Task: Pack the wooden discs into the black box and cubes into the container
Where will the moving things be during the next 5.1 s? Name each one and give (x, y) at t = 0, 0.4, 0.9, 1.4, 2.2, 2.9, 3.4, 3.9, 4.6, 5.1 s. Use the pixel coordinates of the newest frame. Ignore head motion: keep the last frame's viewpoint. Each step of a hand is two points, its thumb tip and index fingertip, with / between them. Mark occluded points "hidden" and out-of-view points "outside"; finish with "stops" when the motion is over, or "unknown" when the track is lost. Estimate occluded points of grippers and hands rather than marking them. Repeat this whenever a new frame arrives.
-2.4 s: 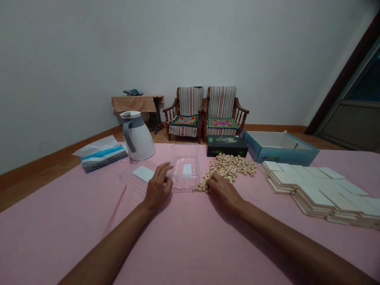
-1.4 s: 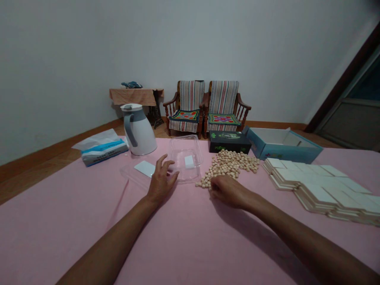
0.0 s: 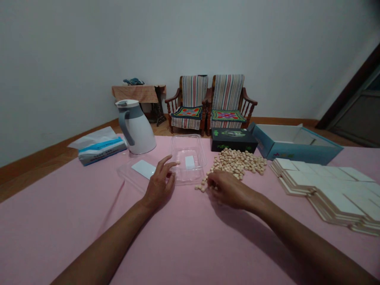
left hand: (172, 174)/(177, 165) (172, 175)/(177, 166) (172, 175)/(177, 165) (172, 175)/(177, 166) (173, 176)/(177, 166) (173, 176)/(178, 166) (174, 175)/(178, 164) (189, 190)/(194, 184) (199, 168)/(201, 162) (205, 191)/(206, 192)
right hand: (212, 186)/(210, 187) (213, 167)/(211, 170) (221, 173)/(217, 173) (219, 172)/(215, 172) (224, 182)/(218, 183) (209, 176)/(206, 178) (206, 184)/(203, 184) (219, 190)/(215, 194) (243, 195)/(239, 198) (241, 197)/(238, 199)

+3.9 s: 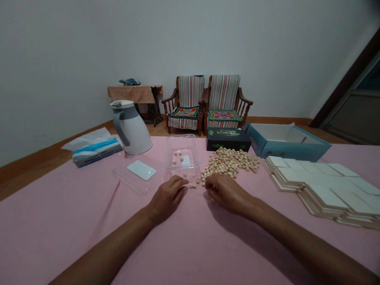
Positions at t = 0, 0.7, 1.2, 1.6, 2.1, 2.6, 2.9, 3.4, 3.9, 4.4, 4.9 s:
left hand: (183, 189)/(189, 183) (192, 167)/(195, 161) (200, 189)/(200, 191) (196, 166)/(198, 164) (203, 179)/(202, 180) (199, 179)/(198, 180) (201, 181)/(198, 183) (205, 172)/(203, 174) (205, 176)/(203, 176) (217, 204)/(216, 202) (201, 158)/(200, 153)
right hand: (212, 188)/(209, 192) (236, 193)/(232, 195) (234, 194)/(231, 196) stops

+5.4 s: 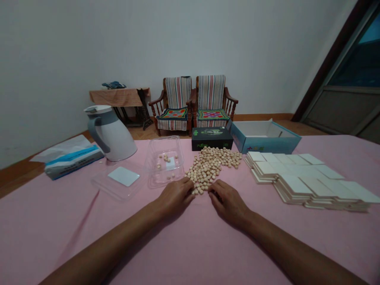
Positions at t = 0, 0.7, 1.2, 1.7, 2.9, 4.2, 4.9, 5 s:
left hand: (193, 194)/(192, 194) (190, 188)/(191, 187) (184, 178)/(186, 178) (193, 188)/(194, 189) (196, 197)/(195, 196) (190, 181)/(190, 181) (179, 169)/(178, 166) (178, 170)/(178, 167)

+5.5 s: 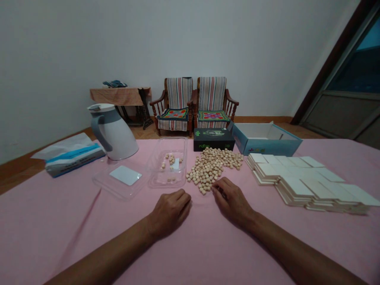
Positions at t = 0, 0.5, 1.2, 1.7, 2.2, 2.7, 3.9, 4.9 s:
left hand: (188, 202)/(189, 204) (178, 192)/(182, 179) (177, 190)/(181, 174) stops
right hand: (217, 190)/(212, 191) (213, 171)/(208, 173) (195, 151)/(191, 149) (201, 163)/(197, 164) (199, 161)/(194, 161) (207, 166)/(203, 166) (201, 164)/(197, 163) (197, 164)/(194, 164)

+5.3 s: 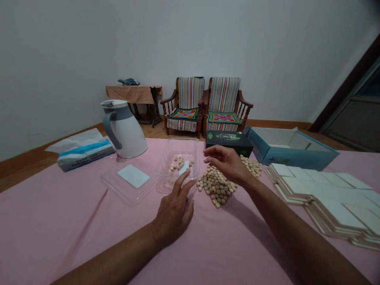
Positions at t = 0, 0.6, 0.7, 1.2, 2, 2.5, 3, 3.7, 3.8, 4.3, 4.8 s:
left hand: (189, 201)/(195, 182) (190, 200)/(196, 182) (190, 200)/(196, 182) (189, 200)/(195, 182) (190, 200)/(196, 182) (190, 200)/(195, 182) (189, 201)/(195, 182) (187, 199)/(192, 186) (186, 198)/(191, 185) (185, 197)/(189, 184) (177, 187)/(178, 176)
right hand: (208, 162)/(204, 157) (225, 179)/(220, 181) (218, 172)/(214, 172) (219, 177)/(215, 179) (213, 167)/(212, 165) (225, 180)/(220, 182) (219, 175)/(215, 175) (221, 194)/(217, 193) (221, 192)/(217, 192) (211, 160)/(207, 159) (231, 201)/(224, 197)

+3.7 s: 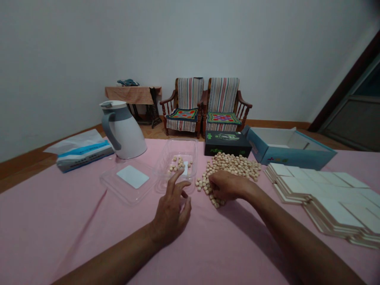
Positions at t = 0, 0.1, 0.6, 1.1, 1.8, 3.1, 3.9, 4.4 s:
left hand: (186, 199)/(191, 186) (185, 198)/(190, 185) (184, 198)/(188, 184) (176, 187)/(177, 176) (174, 182)/(175, 177) (177, 189)/(181, 176) stops
right hand: (220, 194)/(216, 193) (220, 192)/(216, 192) (209, 160)/(206, 159) (230, 201)/(223, 197) (228, 206)/(224, 205) (230, 191)/(224, 191) (238, 188)/(234, 188) (233, 196)/(230, 197)

